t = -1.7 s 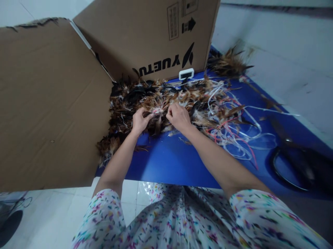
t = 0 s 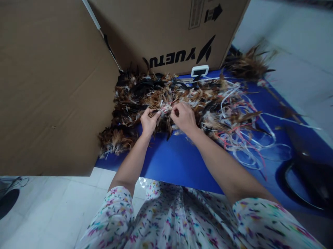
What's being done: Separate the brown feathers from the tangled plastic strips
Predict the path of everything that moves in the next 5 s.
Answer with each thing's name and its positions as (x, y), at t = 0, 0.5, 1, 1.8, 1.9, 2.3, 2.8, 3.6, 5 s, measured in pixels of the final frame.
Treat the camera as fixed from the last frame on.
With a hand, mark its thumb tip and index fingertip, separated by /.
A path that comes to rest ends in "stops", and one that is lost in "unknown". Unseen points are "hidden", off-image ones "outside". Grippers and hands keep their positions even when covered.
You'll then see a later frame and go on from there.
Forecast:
left hand: (159, 112)/(156, 114) (163, 114)/(161, 114) (148, 107)/(156, 111) (169, 114)/(165, 120) (168, 113)/(165, 120) (168, 116)/(166, 121) (169, 115)/(166, 119) (169, 115)/(167, 119) (171, 118)/(164, 117)
right hand: (174, 111)/(172, 112) (169, 114)/(167, 112) (170, 112)/(169, 114) (168, 111)/(172, 115) (168, 111)/(173, 115) (170, 110)/(176, 114) (168, 111)/(173, 115) (166, 110)/(172, 113) (169, 110)/(173, 109)

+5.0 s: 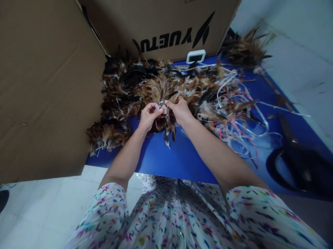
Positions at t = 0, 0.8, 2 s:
tied bundle of brown feathers: (161, 95) (162, 95) (155, 85)
left hand: (165, 109)/(158, 108) (165, 111)/(159, 112) (152, 100)/(152, 103)
right hand: (163, 100)/(167, 99) (159, 99)/(161, 101) (153, 86)/(157, 86)

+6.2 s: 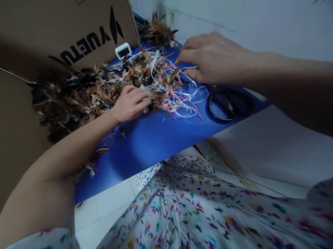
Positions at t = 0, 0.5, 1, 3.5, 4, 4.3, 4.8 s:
tangled white and red plastic strips: (177, 90) (170, 75) (155, 66) (145, 78) stops
small bunch of loose brown feathers: hidden hidden hidden hidden hidden (120, 128) (106, 117)
left hand: (145, 109)/(150, 103) (183, 115)/(197, 108) (140, 98)/(146, 86) (100, 103)/(96, 108) (123, 134)/(121, 134) (121, 134)/(121, 134) (109, 120)/(113, 123)
right hand: (185, 71)/(176, 63) (216, 82)/(213, 76) unknown

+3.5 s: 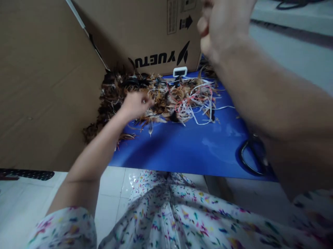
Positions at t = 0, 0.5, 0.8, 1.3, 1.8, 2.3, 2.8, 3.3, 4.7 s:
small bunch of loose brown feathers: hidden hidden (150, 127) (149, 113) (170, 112) (177, 113) (177, 111) (176, 112) (161, 102)
left hand: (152, 103)/(147, 105) (150, 132)/(148, 131) (149, 131)/(148, 131) (149, 117)/(150, 120) (171, 115)/(167, 115) (178, 119)/(173, 121) (178, 120)/(175, 120) (179, 119)/(174, 123) (165, 109)/(162, 113)
right hand: outside/(209, 1) (166, 117)/(166, 115) (164, 123)/(163, 123) (168, 118)/(169, 120) (177, 117)/(180, 115) (174, 116)/(179, 117) (172, 117)/(178, 119) (172, 118)/(178, 122) (184, 124)/(185, 126)

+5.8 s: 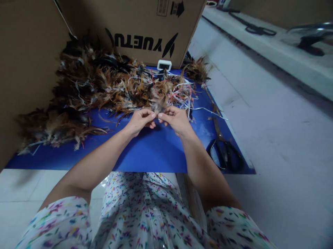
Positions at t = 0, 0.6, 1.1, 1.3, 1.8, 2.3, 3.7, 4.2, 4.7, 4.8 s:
small bunch of loose brown feathers: (159, 102) (155, 99) (153, 99) (155, 101) (157, 104) (149, 95) (159, 103) (161, 106) stops
left hand: (160, 115)/(155, 117) (158, 112)/(153, 116) (157, 112)/(151, 115) (158, 114)/(154, 117) (161, 117)/(155, 119) (153, 105)/(147, 112) (160, 115)/(153, 120) (162, 118)/(155, 122) stops
right hand: (155, 114)/(162, 116) (163, 112)/(158, 110) (166, 104)/(167, 107) (161, 109)/(164, 109) (158, 112)/(161, 112) (160, 119)/(161, 120) (159, 113)/(161, 112) (157, 115)/(160, 116) stops

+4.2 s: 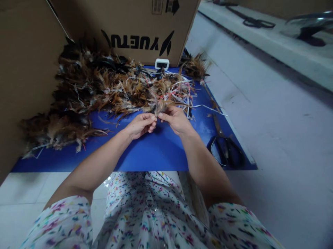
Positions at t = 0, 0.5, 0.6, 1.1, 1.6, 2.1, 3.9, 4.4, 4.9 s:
small bunch of loose brown feathers: (159, 105) (160, 107) (160, 107) (160, 108) (159, 103) (162, 102) (172, 105) (154, 85) (137, 77)
left hand: (160, 118)/(154, 122) (160, 119)/(155, 123) (160, 119)/(156, 122) (160, 119)/(155, 122) (157, 112)/(152, 117) (159, 113)/(153, 119) (160, 116)/(159, 119) (139, 101)/(141, 101) (131, 97)/(133, 97)
right hand: (156, 115)/(158, 115) (156, 117)/(160, 116) (156, 117)/(159, 116) (155, 117)/(159, 117) (152, 116)/(154, 115) (155, 111)/(158, 117) (144, 121)/(153, 124) unknown

